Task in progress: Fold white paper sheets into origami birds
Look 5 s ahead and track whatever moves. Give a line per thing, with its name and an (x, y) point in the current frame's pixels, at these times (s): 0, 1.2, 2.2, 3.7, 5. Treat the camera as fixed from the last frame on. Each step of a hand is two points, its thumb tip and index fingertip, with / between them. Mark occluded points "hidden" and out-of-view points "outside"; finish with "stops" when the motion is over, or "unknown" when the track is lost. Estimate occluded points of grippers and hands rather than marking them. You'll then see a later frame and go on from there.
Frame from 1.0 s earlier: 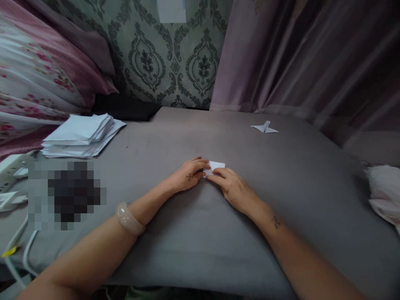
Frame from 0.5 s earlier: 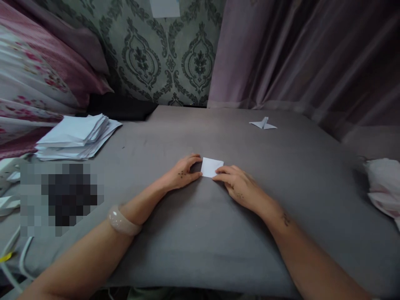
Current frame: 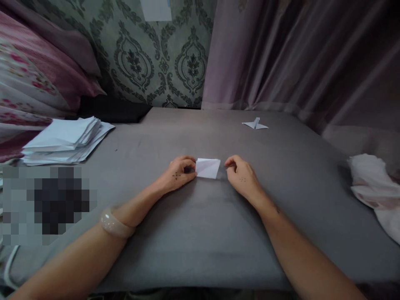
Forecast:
left hand: (196, 173)/(197, 172) (193, 170)/(203, 169) (200, 162)/(197, 161) (194, 154)/(198, 157) (195, 155)/(198, 158)
right hand: (232, 169)/(225, 167) (216, 165)/(214, 165) (209, 171)/(206, 165) (225, 157)/(220, 164) (221, 160)/(221, 160)

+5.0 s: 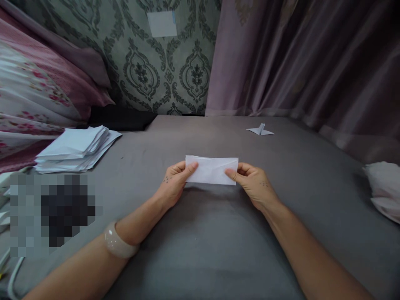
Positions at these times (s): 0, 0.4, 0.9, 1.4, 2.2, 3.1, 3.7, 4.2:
white folded paper sheet: (212, 170) (211, 174) (209, 180) (213, 170) (214, 171) (209, 171) (209, 170) (207, 177)
left hand: (199, 164)/(202, 166) (200, 166)/(200, 174) (198, 176)/(191, 163) (198, 165)/(198, 168) (196, 163)/(198, 169) (202, 172)/(190, 154) (198, 176)/(198, 167) (194, 193)/(202, 187)
right hand: (226, 169)/(226, 168) (224, 171)/(224, 173) (223, 180)/(228, 163) (229, 167)/(226, 166) (229, 164)/(228, 171) (223, 174)/(231, 160) (224, 174)/(226, 174) (228, 191)/(220, 188)

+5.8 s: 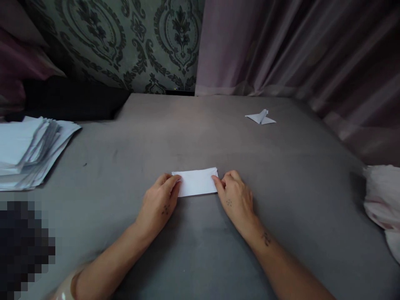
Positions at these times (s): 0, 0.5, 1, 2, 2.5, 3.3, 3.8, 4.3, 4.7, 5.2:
left hand: (179, 184)/(181, 179) (177, 186)/(182, 181) (178, 184)/(182, 182) (176, 184)/(181, 183) (191, 192)/(182, 183) (183, 196)/(181, 183) (171, 197)/(181, 183) (184, 196)/(181, 183) (173, 199)/(181, 183) (165, 198)/(182, 184)
right hand: (215, 178)/(221, 186) (217, 183)/(217, 174) (217, 181)/(219, 178) (217, 181)/(211, 178) (197, 191)/(208, 182) (211, 192)/(212, 182) (225, 194)/(212, 183) (202, 193)/(212, 182) (206, 193)/(213, 181) (224, 193)/(215, 182)

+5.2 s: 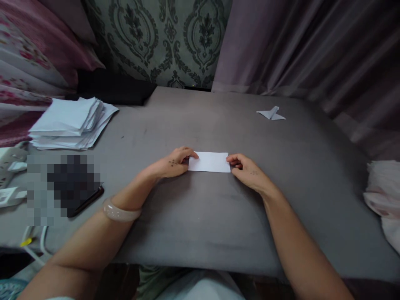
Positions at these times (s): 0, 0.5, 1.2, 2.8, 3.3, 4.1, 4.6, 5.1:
white folded paper sheet: (209, 162) (209, 162) (212, 164) (213, 158) (213, 154) (212, 157) stops
left hand: (185, 167)/(198, 160) (208, 170)/(208, 165) (197, 163)/(203, 160) unknown
right hand: (234, 170)/(227, 161) (226, 167)/(225, 154) (217, 173)/(211, 170) (222, 166)/(217, 165) (221, 159)/(216, 156) (213, 168)/(209, 165) (216, 167)/(215, 163) (220, 157)/(220, 163)

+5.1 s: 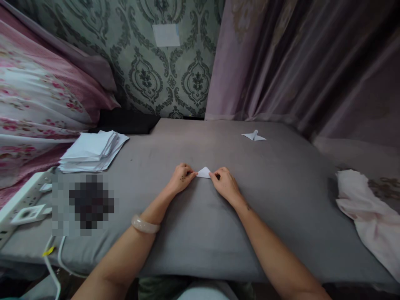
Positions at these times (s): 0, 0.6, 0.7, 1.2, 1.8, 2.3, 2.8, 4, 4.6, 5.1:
left hand: (197, 173)/(195, 175) (197, 173)/(193, 175) (196, 173)/(193, 175) (196, 173)/(198, 173) (199, 175)/(198, 176) (194, 175)/(197, 174) (192, 177)/(200, 175) (197, 175)/(197, 168) (198, 173)/(199, 163) (203, 177)/(204, 169)
right hand: (211, 173)/(212, 178) (210, 174)/(214, 177) (210, 174)/(214, 178) (213, 178)/(205, 179) (203, 175)/(206, 176) (210, 177)/(207, 173) (218, 180)/(213, 174) (207, 177)/(205, 166) (207, 179)/(203, 168) (220, 165)/(207, 170)

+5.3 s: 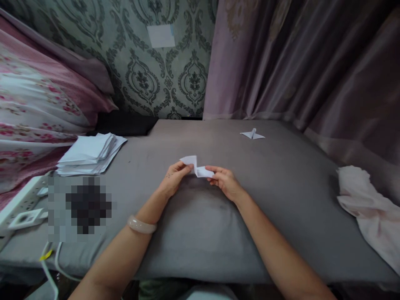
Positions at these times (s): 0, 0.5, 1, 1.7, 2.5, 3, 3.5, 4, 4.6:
white folded paper sheet: (197, 167) (190, 168) (198, 176) (205, 173) (198, 170) (197, 171) (197, 169) (199, 168) (201, 166)
left hand: (194, 166)/(195, 164) (191, 160)/(191, 160) (198, 166)/(198, 169) (205, 175)/(206, 174) (188, 169)/(184, 161) (186, 175)/(188, 172) (197, 182)/(200, 183) (199, 176)/(199, 172) (196, 169)/(192, 162)
right hand: (211, 174)/(205, 169) (199, 178)/(195, 179) (201, 177)/(199, 177) (204, 172)/(204, 172) (215, 173)/(212, 165) (208, 185)/(205, 180) (211, 182)/(207, 184) (213, 180)/(213, 182) (213, 180)/(207, 179)

